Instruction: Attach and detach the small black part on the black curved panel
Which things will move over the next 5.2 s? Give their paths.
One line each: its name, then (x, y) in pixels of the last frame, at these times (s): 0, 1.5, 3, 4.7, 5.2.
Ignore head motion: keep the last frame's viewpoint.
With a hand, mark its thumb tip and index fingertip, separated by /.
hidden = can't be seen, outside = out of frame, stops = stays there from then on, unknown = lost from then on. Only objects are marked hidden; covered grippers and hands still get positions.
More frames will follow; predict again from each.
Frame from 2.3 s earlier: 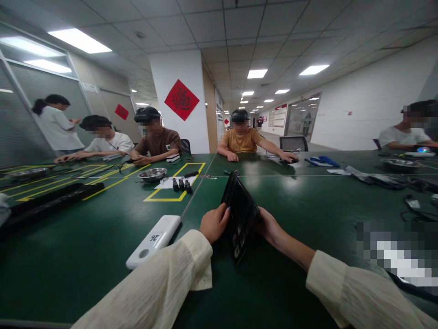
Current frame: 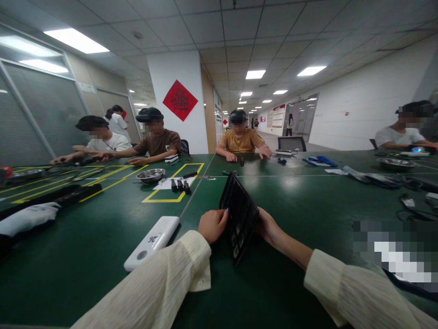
black curved panel: (239, 217) (239, 216) (239, 215) (224, 219) (227, 219)

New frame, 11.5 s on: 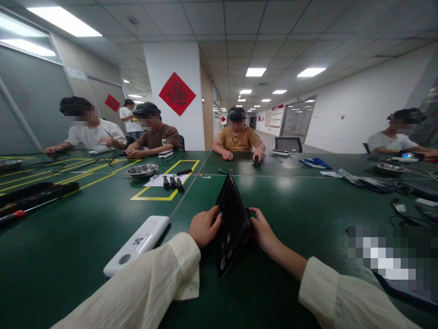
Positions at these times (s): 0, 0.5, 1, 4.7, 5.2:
black curved panel: (233, 224) (233, 224) (232, 223) (223, 233) (225, 230)
small black mounting part: (250, 218) (251, 217) (250, 217) (240, 210) (232, 208)
right hand: (245, 216)/(247, 211) (245, 216)/(247, 211) (245, 216)/(246, 211) (242, 220)/(237, 200) (227, 275)/(215, 245)

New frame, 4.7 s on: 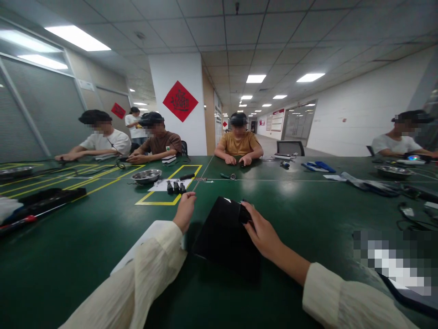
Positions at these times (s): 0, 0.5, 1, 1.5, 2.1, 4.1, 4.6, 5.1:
black curved panel: (227, 238) (229, 234) (231, 233) (236, 228) (246, 223) hidden (347, 207) (345, 205)
small black mounting part: (244, 214) (236, 212) (237, 209) (238, 205) (246, 202) hidden (345, 191) (345, 190)
right hand: (246, 224)/(241, 204) (232, 280)/(220, 249) (244, 269)/(221, 251) (214, 262)/(209, 239) (222, 250)/(216, 241) unknown

